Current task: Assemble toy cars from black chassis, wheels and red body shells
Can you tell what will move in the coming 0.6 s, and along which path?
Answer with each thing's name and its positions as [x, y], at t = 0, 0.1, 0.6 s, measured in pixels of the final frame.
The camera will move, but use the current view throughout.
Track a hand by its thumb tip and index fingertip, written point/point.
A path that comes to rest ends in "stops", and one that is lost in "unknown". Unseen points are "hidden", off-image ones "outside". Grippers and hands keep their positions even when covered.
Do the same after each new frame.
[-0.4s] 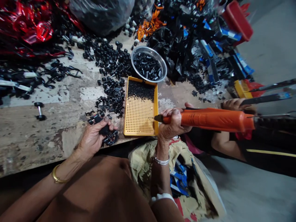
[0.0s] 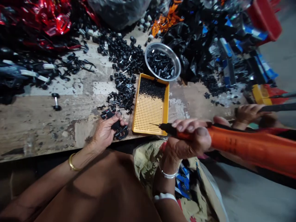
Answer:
orange electric screwdriver: [236, 144] [220, 150] [193, 155]
right hand: [199, 124]/[200, 122] [189, 133]/[204, 126] [156, 139]/[151, 144]

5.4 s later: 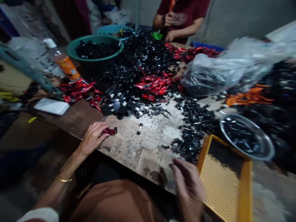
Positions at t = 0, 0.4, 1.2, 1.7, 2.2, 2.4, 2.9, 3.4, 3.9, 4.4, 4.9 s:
black open car frame: hidden hidden [156, 109] [127, 118] [135, 129] [140, 130] [125, 131] [126, 134] [133, 142] [140, 153] [140, 147]
axle with two black wheels: [140, 129] [140, 129] [140, 129] [140, 129] [140, 129] [140, 129] [140, 129] [144, 128] [137, 141] [144, 152] [145, 146]
left hand: [111, 133]/[112, 127] [136, 125]/[138, 120] [154, 109]/[150, 108] [132, 122]/[130, 118] [133, 129]/[137, 123] [137, 134]/[139, 126] [129, 133]/[131, 133] [128, 135]/[129, 139] [132, 142]/[128, 148] [143, 152]/[133, 157] [144, 151]/[139, 153]
right hand: [166, 164]/[166, 157] [153, 158]/[150, 155] [150, 149]/[149, 142] [139, 132]/[140, 123] [142, 130]/[141, 126] [147, 134]/[145, 134] [136, 143]/[134, 139] [140, 134]/[143, 123] [136, 145]/[134, 133] [153, 161]/[154, 147] [164, 151]/[162, 152]

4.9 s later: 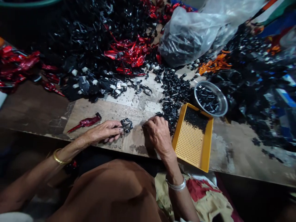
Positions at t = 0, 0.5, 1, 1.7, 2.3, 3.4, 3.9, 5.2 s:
black open car frame: [122, 127] [120, 125] [120, 126] [124, 130] [124, 129] [123, 129] [125, 130] [122, 138]
axle with two black wheels: [127, 125] [125, 122] [125, 122] [127, 128] [127, 127] [125, 126] [128, 128] [123, 136]
left hand: [126, 131]/[122, 134] [122, 127]/[121, 130] [121, 127]/[121, 130] [120, 130]/[121, 135] [121, 131]/[121, 136] [119, 132]/[121, 136] [123, 134]/[118, 141] [117, 142]/[117, 146]
right hand: [147, 126]/[145, 127] [143, 130]/[144, 123] [137, 128]/[137, 122] [124, 130]/[122, 123] [127, 131]/[124, 125] [127, 130]/[123, 124] [126, 132]/[127, 125] [120, 139]/[121, 141]

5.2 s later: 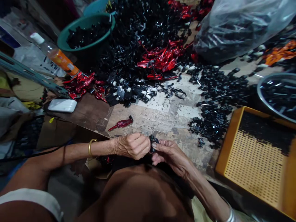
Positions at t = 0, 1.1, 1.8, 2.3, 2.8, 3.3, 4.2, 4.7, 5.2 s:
red car body shell: [121, 124] [138, 116] [147, 121] [145, 122] [141, 122] [140, 125] [136, 120] [120, 118] [119, 117]
black open car frame: [153, 143] [158, 126] [160, 125] [158, 125] [155, 124] [154, 124] [148, 124] [133, 125] [133, 124]
axle with two black wheels: [154, 142] [168, 128] [168, 126] [165, 124] [163, 124] [162, 122] [154, 125] [137, 125] [136, 124]
left hand: [148, 147]/[147, 151] [136, 108]/[135, 109] [140, 113]/[144, 114] [140, 116]/[144, 115] [149, 122]/[141, 118] [149, 125]/[138, 123] [139, 123]/[141, 114] [120, 119]/[122, 113] [120, 117]/[122, 112]
right hand: [151, 144]/[152, 147] [163, 129]/[167, 132] [162, 126]/[167, 131] [159, 124]/[163, 129] [158, 124]/[160, 128] [158, 125]/[164, 121] [148, 125]/[150, 128] [136, 95]/[139, 85] [160, 116]/[160, 117]

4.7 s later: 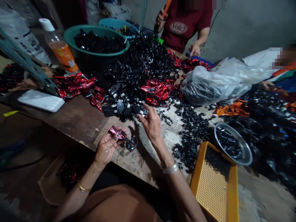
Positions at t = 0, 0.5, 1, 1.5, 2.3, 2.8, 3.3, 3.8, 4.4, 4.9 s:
red car body shell: [118, 133] [117, 133] [125, 137] [138, 139] [138, 139] [137, 138] [138, 137] [139, 140] [141, 148] hidden
black open car frame: [129, 142] [129, 142] [135, 147] [140, 143] [141, 143] [140, 141] [140, 140] [146, 147] [147, 154] [147, 160]
axle with two black wheels: [133, 144] [132, 142] [138, 147] hidden hidden hidden hidden [150, 148] [149, 157] [149, 165]
black chassis base plate: hidden [147, 136] [153, 136] [139, 140] [140, 140] [138, 139] [139, 137] [139, 138] [141, 150] [145, 149]
left hand: [119, 134]/[119, 127] [119, 133]/[119, 127] [127, 137]/[128, 130] [143, 146]/[143, 138] [139, 144]/[142, 139] [141, 143]/[144, 134] [144, 146]/[145, 133] [139, 130]/[141, 129] [139, 147]/[137, 144] [148, 152]/[145, 139]
right hand: [137, 114]/[141, 105] [154, 138]/[154, 139] [154, 143]/[155, 137] [145, 150]/[145, 141] [146, 151]/[144, 139] [142, 150]/[141, 139] [143, 146]/[143, 137] [160, 144]/[156, 139] [142, 157]/[143, 147] [149, 151]/[145, 140]

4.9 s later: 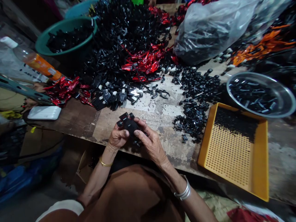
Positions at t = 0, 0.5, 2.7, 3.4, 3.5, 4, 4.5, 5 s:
black open car frame: [135, 139] [137, 139] [171, 163] [173, 163] [175, 162] [179, 163] [179, 162] [180, 159]
axle with two black wheels: [137, 143] [139, 142] [174, 165] [176, 166] [177, 166] [181, 166] [181, 164] [183, 162]
black chassis base plate: [131, 128] [133, 129] [167, 149] [170, 152] [170, 151] [174, 150] [174, 150] [175, 148]
left hand: [130, 130]/[133, 119] [138, 119]/[137, 118] [173, 140]/[169, 137] [178, 143]/[173, 142] [178, 143]/[174, 142] [181, 145]/[176, 142] [180, 143]/[176, 142] [182, 141]/[177, 140]

